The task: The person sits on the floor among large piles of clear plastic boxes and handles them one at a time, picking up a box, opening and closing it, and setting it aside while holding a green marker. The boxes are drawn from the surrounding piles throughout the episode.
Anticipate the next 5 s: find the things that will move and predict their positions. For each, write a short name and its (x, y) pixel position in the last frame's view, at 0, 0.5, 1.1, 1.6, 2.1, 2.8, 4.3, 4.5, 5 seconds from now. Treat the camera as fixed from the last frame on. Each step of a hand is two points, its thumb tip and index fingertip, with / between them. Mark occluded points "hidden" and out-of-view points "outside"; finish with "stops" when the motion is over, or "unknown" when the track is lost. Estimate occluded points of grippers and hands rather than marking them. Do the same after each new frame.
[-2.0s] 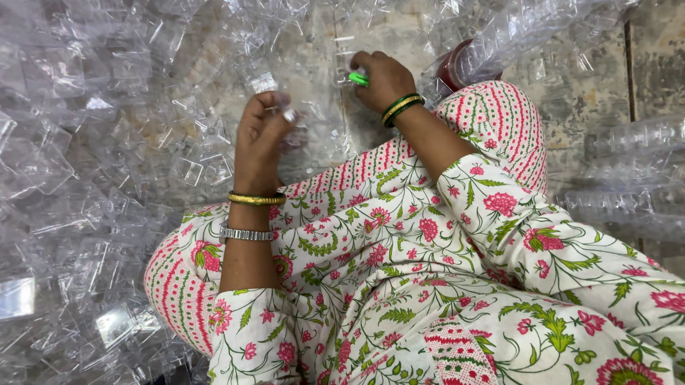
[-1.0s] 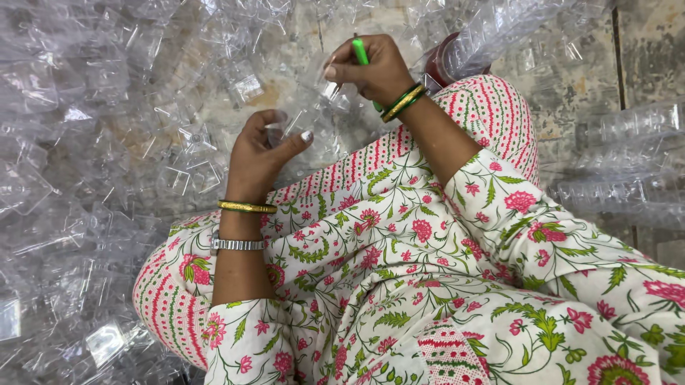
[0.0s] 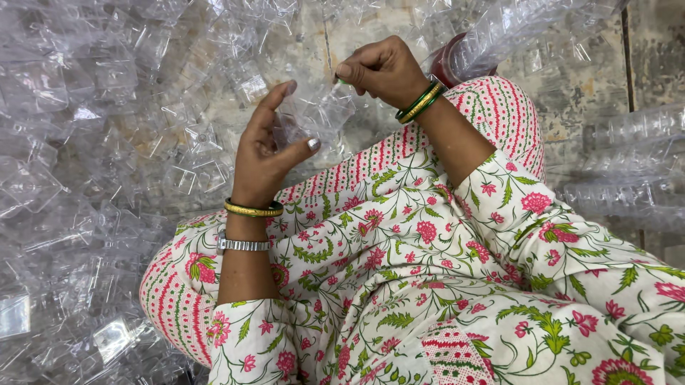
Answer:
green marker-like cutter: (342, 80) (335, 107) (348, 64) (346, 59) (291, 145) (326, 79) (321, 67) (322, 74) (329, 47)
stack of clear plastic boxes: (308, 115) (266, 107) (265, 118) (268, 107) (211, 100) (232, 106) (253, 103) (258, 100) (269, 83)
left hand: (312, 145)/(290, 84) (288, 122)/(240, 75) (283, 137)/(244, 112) (285, 133)/(253, 85) (239, 138)/(196, 82) (256, 129)/(205, 81) (276, 130)/(226, 80) (276, 133)/(228, 87) (283, 122)/(235, 56)
right hand: (341, 70)/(344, 83) (337, 97)/(340, 107) (321, 69)/(317, 57) (318, 70)/(309, 50) (280, 151)/(274, 121) (312, 100)/(311, 65) (291, 82)/(285, 76) (294, 85)/(287, 80) (330, 24)/(307, 39)

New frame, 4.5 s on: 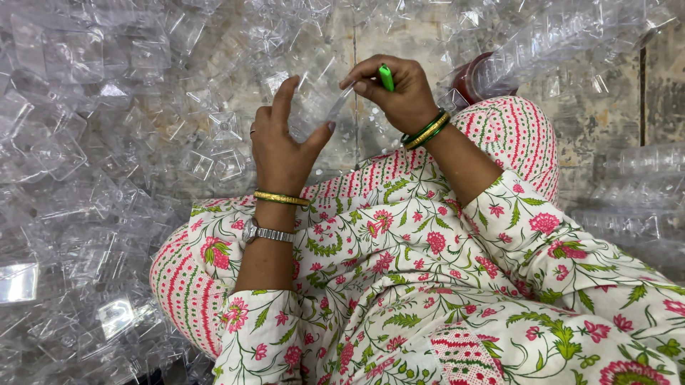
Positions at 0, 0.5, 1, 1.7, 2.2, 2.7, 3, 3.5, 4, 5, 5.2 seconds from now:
green marker-like cutter: (386, 78) (398, 53) (422, 56) (367, 68) (361, 65) (358, 73) (345, 90) (417, 51) (420, 74) (433, 67) (427, 60)
stack of clear plastic boxes: (319, 96) (339, 81) (360, 97) (324, 82) (320, 80) (319, 85) (306, 87) (298, 83) (338, 103) (330, 117) (338, 110)
clear plastic box: hidden hidden hidden hidden hidden hidden hidden hidden (381, 72) (415, 28) (392, 59)
left hand: (329, 130)/(292, 79) (344, 121)/(314, 52) (354, 136)/(341, 64) (327, 116)/(295, 54) (321, 117)/(292, 62) (318, 116)/(291, 65) (313, 116)/(281, 62) (319, 108)/(273, 79) (345, 130)/(318, 83) (328, 125)/(300, 59) (338, 132)/(313, 66)
right hand: (356, 86)/(352, 80) (406, 32)/(376, 42) (396, 55)/(389, 55) (375, 61)/(368, 68) (368, 60)/(358, 65) (365, 66)/(355, 75) (353, 80)/(341, 92) (385, 49)/(386, 48) (387, 89)/(378, 30) (454, 10)/(414, 21) (399, 58)/(397, 23)

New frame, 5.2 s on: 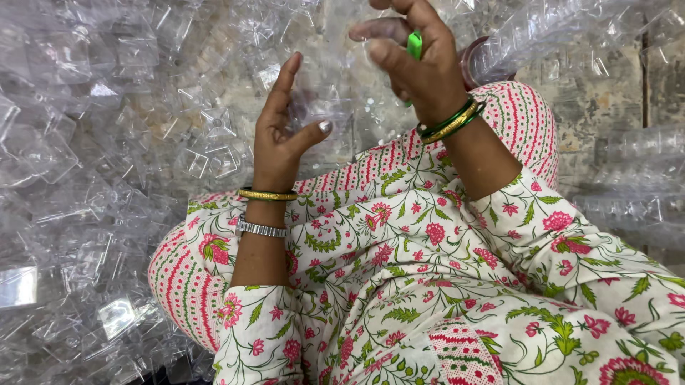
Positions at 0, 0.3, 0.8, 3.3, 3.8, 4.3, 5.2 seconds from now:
green marker-like cutter: (414, 48) (398, 79) (410, 144) hidden hidden hidden (360, 98)
stack of clear plastic boxes: (323, 105) (318, 104) (369, 129) hidden hidden hidden hidden
clear plastic box: (377, 48) (360, 74) hidden hidden hidden hidden hidden
left hand: (325, 128)/(294, 58) (331, 137)/(299, 71) (305, 162)/(288, 92) (176, 91)/(176, 90) (186, 90)/(186, 87) (193, 91)/(188, 87) (296, 104)/(300, 102)
right hand: (383, 48)/(381, 8) (359, 108)/(356, 28) (373, 174)/(392, 140) unknown

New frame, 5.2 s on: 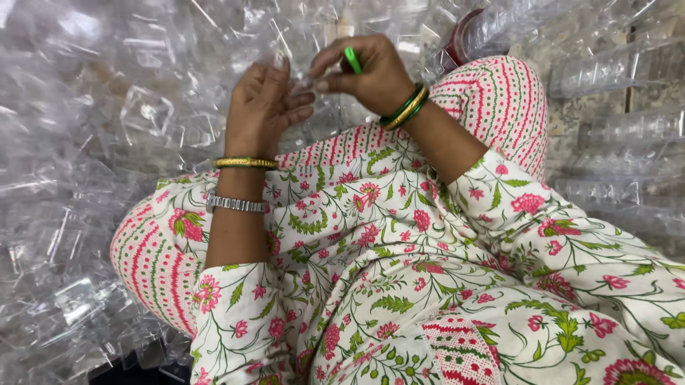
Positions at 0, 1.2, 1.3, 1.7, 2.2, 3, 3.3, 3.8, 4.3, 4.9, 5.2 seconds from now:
green marker-like cutter: (353, 61) (377, 54) (369, 58) (345, 88) (339, 83) (334, 87) (348, 99) (337, 103) (312, 115) (390, 53) (394, 49)
nested clear plastic boxes: (298, 86) (306, 75) (313, 87) (315, 103) (304, 100) (294, 85) (293, 78) (240, 70) (225, 74) (255, 72) (283, 70)
clear plastic box: hidden hidden hidden hidden hidden hidden hidden (280, 137) (288, 133) (334, 42) (324, 34)
left hand: (282, 64)/(287, 64) (302, 104)/(301, 42) (287, 91)/(311, 56) (282, 64)/(314, 86) (273, 61)/(306, 75) (254, 59)/(281, 56) (269, 65)/(266, 48) (238, 48)/(204, 42) (215, 57)/(196, 45) (253, 65)/(231, 42) (299, 93)/(263, 41)
right hand: (324, 83)/(321, 73) (378, 26)/(348, 37) (372, 37)/(352, 55) (346, 77)/(350, 91) (344, 76)/(347, 91) (334, 73)/(344, 98) (333, 71)/(341, 107) (333, 111)/(329, 100) (306, 138)/(299, 114) (359, 44)/(349, 38) (360, 38)/(351, 31)

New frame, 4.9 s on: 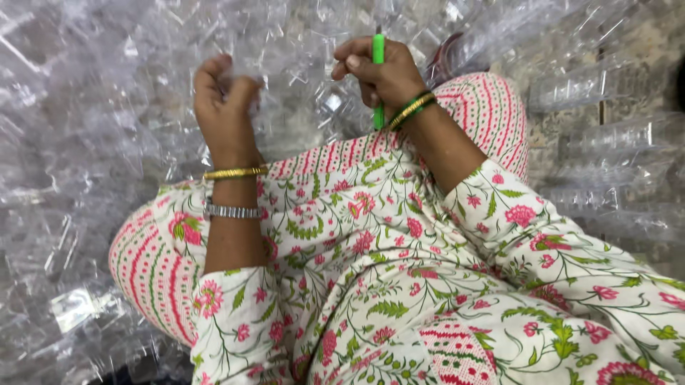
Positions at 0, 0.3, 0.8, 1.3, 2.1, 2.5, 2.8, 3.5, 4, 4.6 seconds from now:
green marker-like cutter: (379, 70) (383, 64) (360, 70) (328, 120) (316, 85) (335, 61) (353, 85) (362, 84) (326, 108) (346, 83)
nested clear plastic boxes: (252, 86) (278, 84) (288, 77) (288, 84) (287, 77) (306, 80) (317, 101) (303, 99) (240, 72) (235, 81)
clear plastic box: hidden hidden hidden hidden hidden hidden hidden hidden (325, 77) (325, 107)
left hand: (251, 79)/(230, 58) (293, 106)/(260, 57) (304, 108)/(268, 39) (300, 108)/(262, 43) (291, 97)/(257, 43) (309, 104)/(283, 44) (323, 120)/(307, 58) (315, 115)/(293, 61) (259, 77)/(222, 48) (248, 65)/(227, 58)
right hand: (350, 61)/(341, 55) (351, 54)/(342, 49) (341, 86)/(333, 79) (330, 131)/(331, 124) (323, 78)/(316, 90) (341, 55)/(337, 58) (328, 77)/(330, 79) (332, 77)/(335, 82) (325, 114)/(327, 103) (330, 107)/(331, 100)

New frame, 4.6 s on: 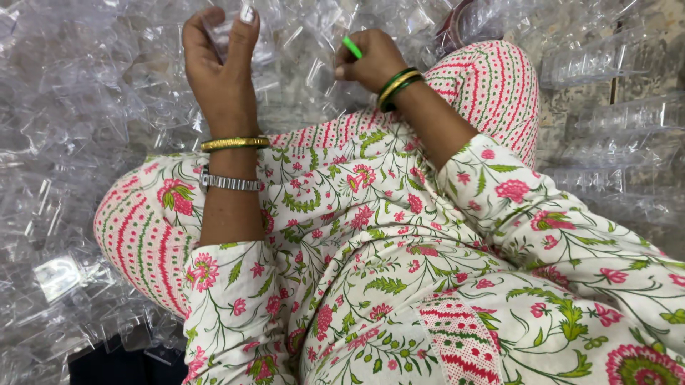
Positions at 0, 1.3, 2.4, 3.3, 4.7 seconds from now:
green marker-like cutter: (352, 47) (388, 17) (382, 43) (309, 73) (372, 21)
nested clear plastic boxes: (233, 37) (305, 50) (301, 71) (242, 44) (315, 51)
clear plastic box: (330, 73) (321, 22) hidden hidden hidden
left hand: (249, 20)/(225, 11) (319, 85)/(296, 6) (273, 51)/(296, 59) (213, 57)/(181, 12) (311, 69)/(302, 32)
right hand: (335, 73)/(336, 66) (344, 22)/(340, 14) (349, 52)/(354, 58) (312, 68)/(294, 53) (338, 23)/(338, 14)

